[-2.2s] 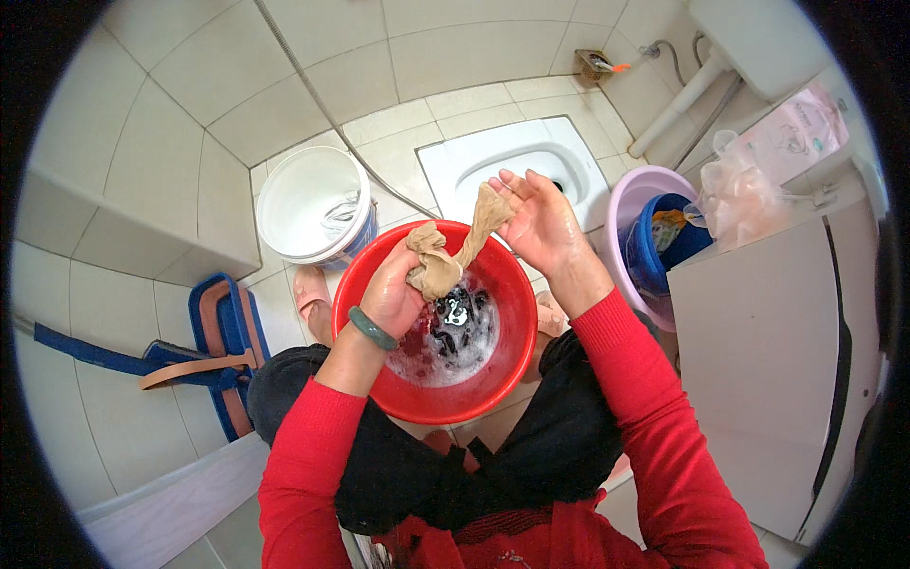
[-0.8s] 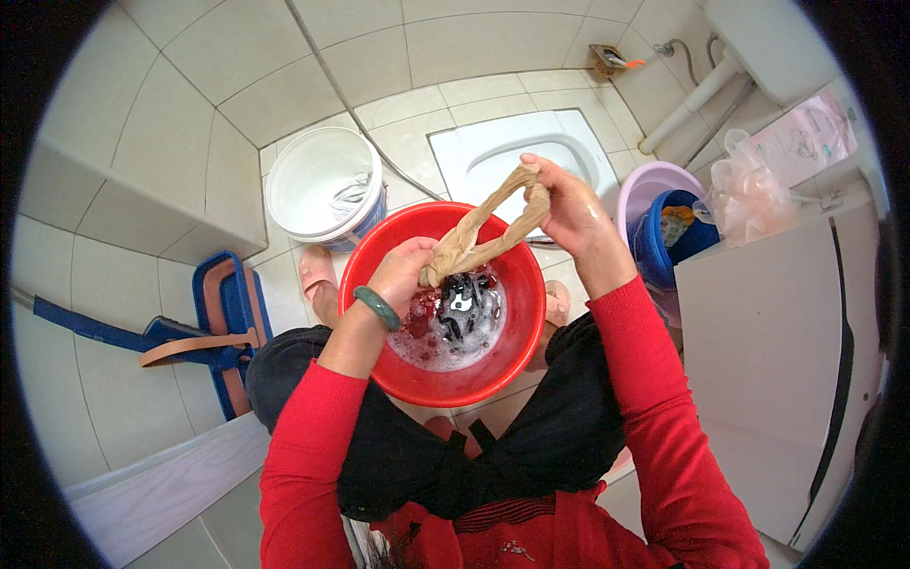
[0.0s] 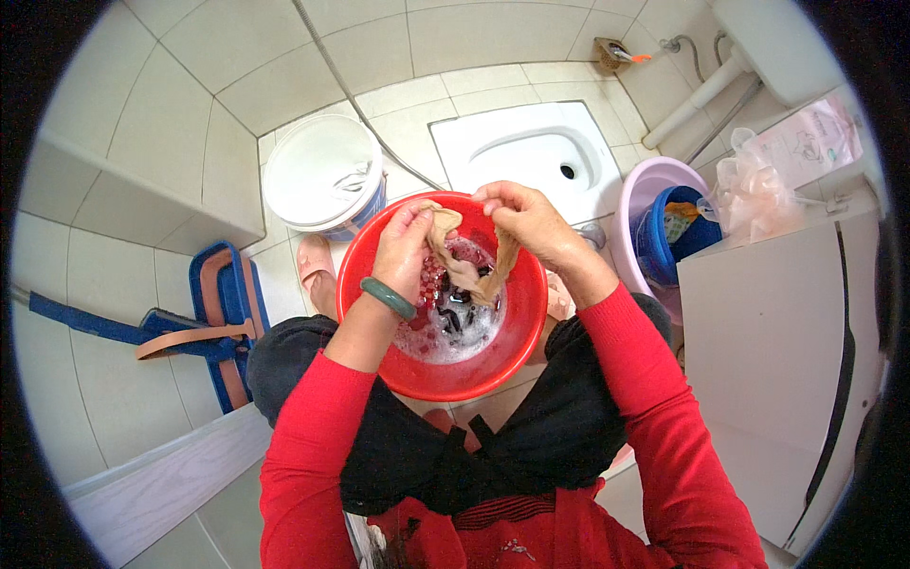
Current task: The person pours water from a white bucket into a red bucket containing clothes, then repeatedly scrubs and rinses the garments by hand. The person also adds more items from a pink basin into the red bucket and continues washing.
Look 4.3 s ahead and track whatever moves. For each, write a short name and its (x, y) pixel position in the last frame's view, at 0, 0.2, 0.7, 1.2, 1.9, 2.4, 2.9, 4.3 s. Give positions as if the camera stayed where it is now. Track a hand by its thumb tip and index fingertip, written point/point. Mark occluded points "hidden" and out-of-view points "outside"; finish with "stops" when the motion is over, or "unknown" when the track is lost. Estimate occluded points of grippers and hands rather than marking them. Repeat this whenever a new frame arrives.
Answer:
beige nylon stocking: (469, 273) (458, 233) (460, 241) (470, 248) (454, 245) (460, 247) (471, 244) (442, 247)
left hand: (429, 210)/(444, 205) (426, 210)/(442, 203) (424, 207)/(434, 204) (466, 228)/(471, 221) (443, 218)/(452, 218) (445, 218)/(456, 223) (459, 230)/(479, 237) (399, 233)/(404, 233)
right hand: (486, 210)/(474, 203) (478, 204)/(466, 206) (485, 190)/(476, 194) (487, 188)/(469, 183) (471, 208)/(465, 202) (460, 212)/(450, 210) (493, 179)/(484, 187) (465, 218)/(459, 215)

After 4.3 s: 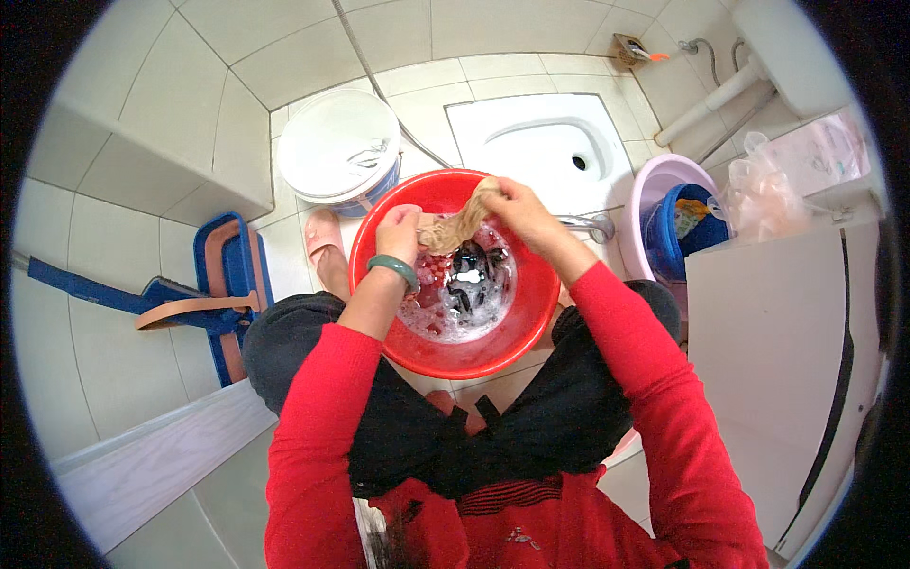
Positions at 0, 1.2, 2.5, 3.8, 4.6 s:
beige nylon stocking: (458, 225) (439, 263) hidden (443, 266) hidden
left hand: (414, 209)/(419, 209) (428, 254)/(445, 260) (423, 238)/(441, 241) (430, 238)/(446, 246) (427, 237)/(444, 238)
right hand: (483, 196)/(477, 194) (424, 257)/(433, 266) (414, 261)/(422, 274) (443, 235)/(448, 248) (413, 249)/(417, 260)

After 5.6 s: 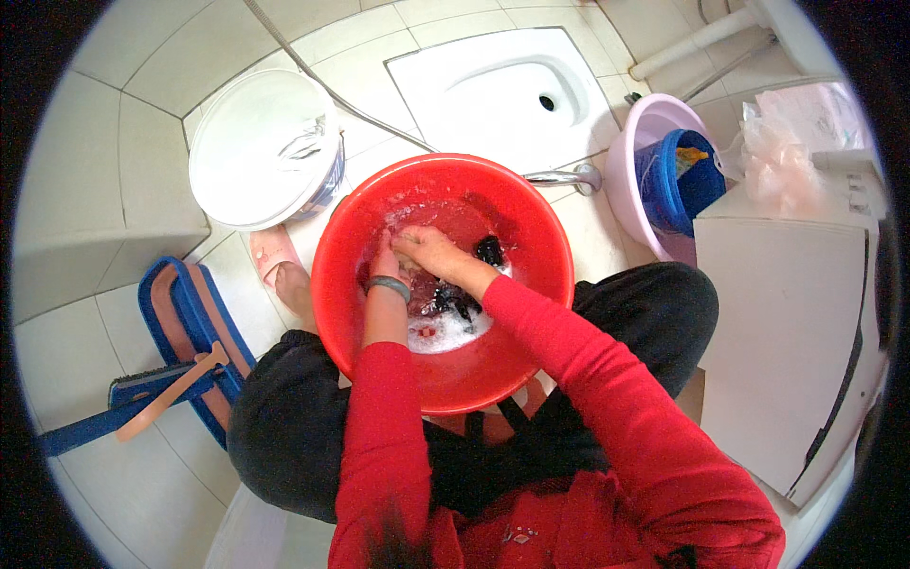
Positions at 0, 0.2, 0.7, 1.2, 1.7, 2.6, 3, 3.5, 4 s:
beige nylon stocking: (407, 263) (429, 240) (441, 244) (460, 211) (701, 205) hidden hidden hidden hidden
red checkered cloth: (425, 327) (425, 327) (425, 327) (425, 327) (425, 327) (425, 327) (422, 319) (438, 279) (432, 277)
left hand: (381, 228)/(400, 227) (405, 213)/(427, 217) (388, 190)/(363, 177) (406, 218)/(391, 214) (400, 231)/(398, 229) (414, 222)/(412, 217) (430, 233)/(420, 214) (419, 217)/(406, 202) (412, 237)/(428, 245)
right hand: (396, 244)/(398, 253) (434, 202)/(414, 218) (435, 219)/(432, 226) (455, 175)/(451, 196) (725, 189)/(694, 198) (576, 293)/(552, 272) (424, 324)/(415, 303) (432, 271)/(432, 258) (434, 300)/(418, 278)

